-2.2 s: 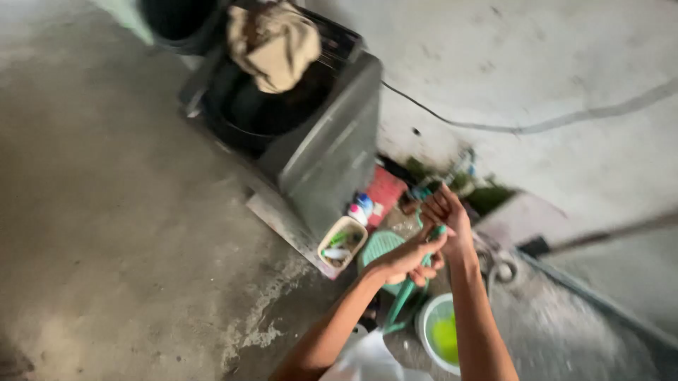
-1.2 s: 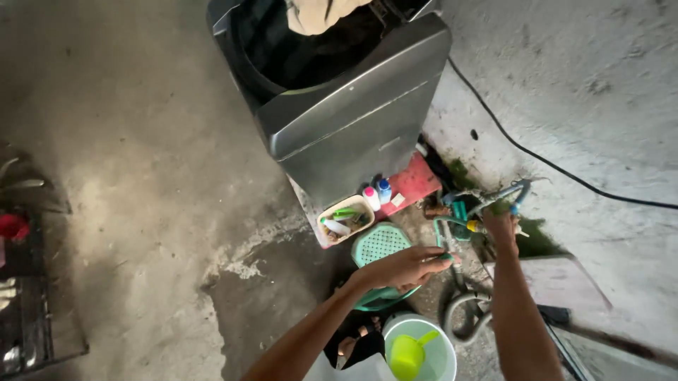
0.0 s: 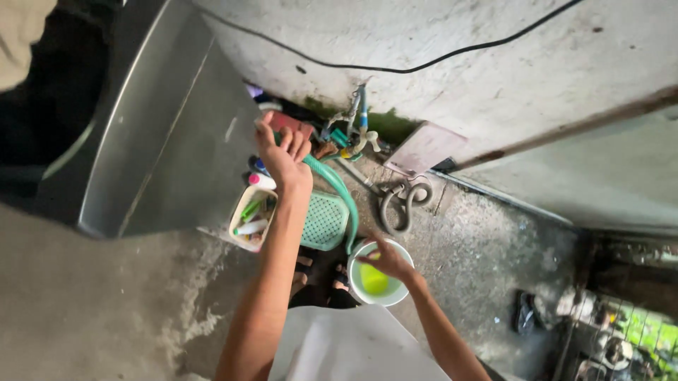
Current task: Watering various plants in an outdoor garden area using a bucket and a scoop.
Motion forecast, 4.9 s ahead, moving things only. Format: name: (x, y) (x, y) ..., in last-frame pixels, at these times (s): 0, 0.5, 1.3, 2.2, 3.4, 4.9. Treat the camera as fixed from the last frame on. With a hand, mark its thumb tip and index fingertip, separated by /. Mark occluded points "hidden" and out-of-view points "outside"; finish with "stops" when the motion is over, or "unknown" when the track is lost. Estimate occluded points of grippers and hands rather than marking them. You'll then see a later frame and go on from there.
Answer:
green garden hose: (345, 201) (378, 117) (429, 157) stops
left hand: (258, 120)/(273, 110) (239, 115)/(266, 117) (356, 164)/(375, 160) outside outside outside
right hand: (357, 260)/(360, 229) (408, 151)/(416, 154) (406, 203)/(409, 189) outside outside outside

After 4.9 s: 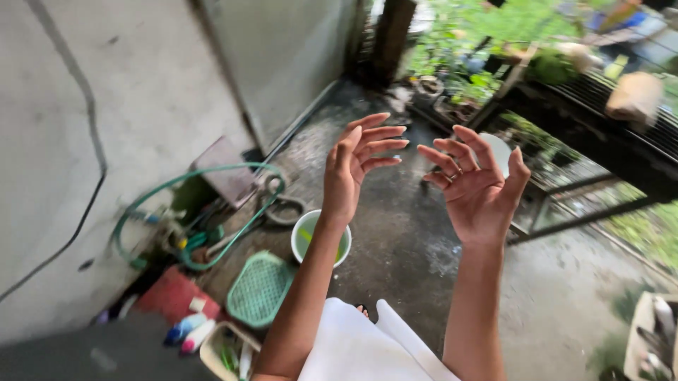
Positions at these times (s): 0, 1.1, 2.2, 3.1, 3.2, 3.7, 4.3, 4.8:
lime green plastic scoop: (308, 236) (308, 236) (308, 236) (308, 236) (308, 236) (308, 236) (324, 247) (321, 246)
left hand: (354, 129)/(384, 116) (366, 140)/(398, 123) (368, 144)/(400, 127) (266, 174)/(289, 161) (253, 174)/(275, 163) (283, 224)/(287, 223) (300, 246)/(293, 254) (301, 252)/(305, 260)
right hand: (520, 152)/(457, 130) (520, 153)/(459, 135) (513, 153)/(454, 137) (402, 147)/(363, 149) (375, 145)/(341, 148) (331, 204)/(325, 212) (352, 227)/(350, 234) (346, 221)/(340, 227)

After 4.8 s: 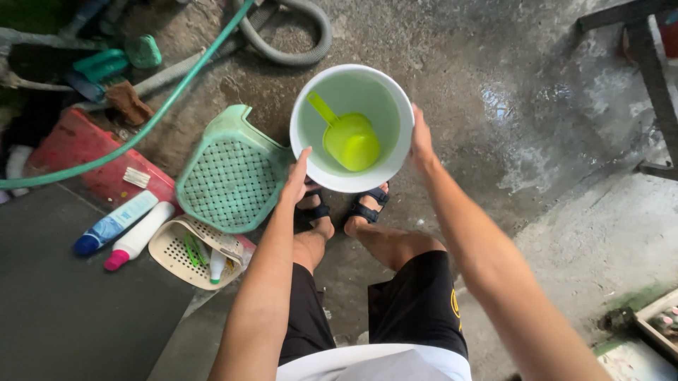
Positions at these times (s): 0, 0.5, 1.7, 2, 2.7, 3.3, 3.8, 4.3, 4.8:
white bucket with wire handle: (352, 128) (350, 130) (352, 131) (356, 130) (371, 132) (418, 216) hidden hidden hidden
lime green plastic scoop: (350, 140) (349, 141) (351, 142) (351, 142) (355, 133) (385, 190) outside outside outside
left hand: (310, 148)/(317, 155) (293, 132)/(297, 132) (306, 126)/(285, 107) (432, 158)/(419, 147) (374, 133)/(398, 144) (404, 203)/(404, 226) outside unknown
right hand: (415, 106)/(396, 110) (341, 62)/(356, 58) (404, 56)/(403, 78) (413, 44)/(409, 57) (384, 136)/(373, 154) (434, 215)/(397, 219) unknown

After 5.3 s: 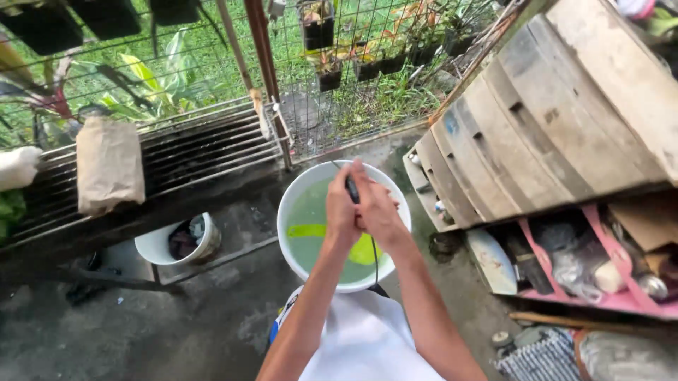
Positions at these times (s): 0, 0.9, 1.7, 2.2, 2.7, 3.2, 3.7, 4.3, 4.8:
white bucket with wire handle: (343, 225) (348, 21) outside outside outside outside outside outside outside
lime green plastic scoop: (339, 237) (333, 47) outside outside outside outside outside outside outside
red metal gate with wire mesh: (371, 58) outside outside outside outside outside hidden hidden hidden
left hand: (347, 167)/(369, 181) outside outside outside outside outside outside outside outside
right hand: (363, 169)/(349, 193) outside/(345, 15) outside outside outside outside outside outside outside

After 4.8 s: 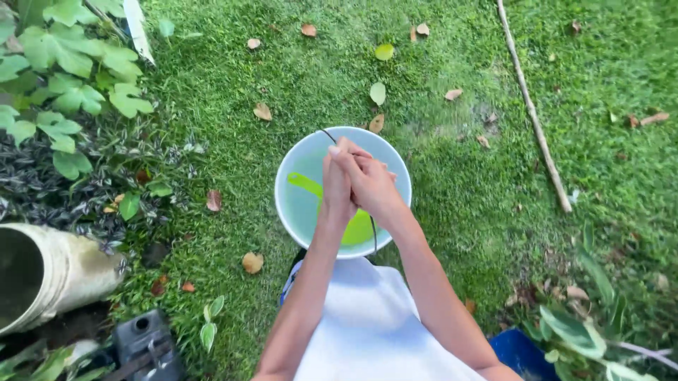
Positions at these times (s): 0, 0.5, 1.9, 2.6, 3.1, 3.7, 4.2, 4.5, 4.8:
white bucket with wire handle: (343, 193) outside outside outside outside outside outside outside outside
lime green plastic scoop: (341, 214) outside outside outside outside outside outside outside outside
left hand: (348, 146)/(364, 158) outside outside outside outside outside outside outside outside
right hand: (339, 155)/(338, 179) outside outside outside outside outside outside outside outside

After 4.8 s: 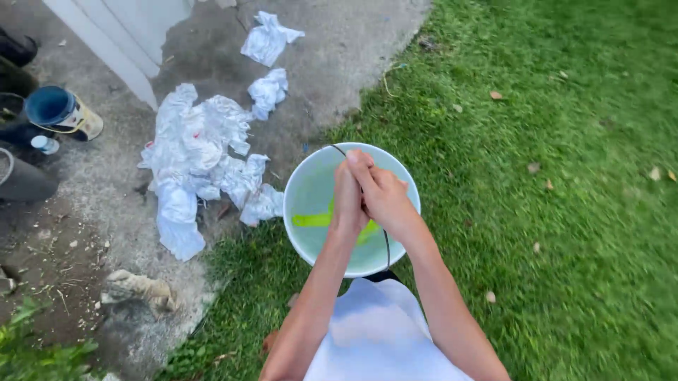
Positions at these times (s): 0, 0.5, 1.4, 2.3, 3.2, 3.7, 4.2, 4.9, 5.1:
white bucket with wire handle: (352, 210) (341, 41) outside outside outside outside outside outside outside
lime green plastic scoop: (326, 219) (337, 53) outside outside outside outside outside outside outside
left hand: (355, 152)/(365, 166) (336, 8)/(340, 17) outside outside outside outside outside outside outside
right hand: (356, 161)/(358, 198) outside/(336, 37) outside outside outside outside outside outside outside

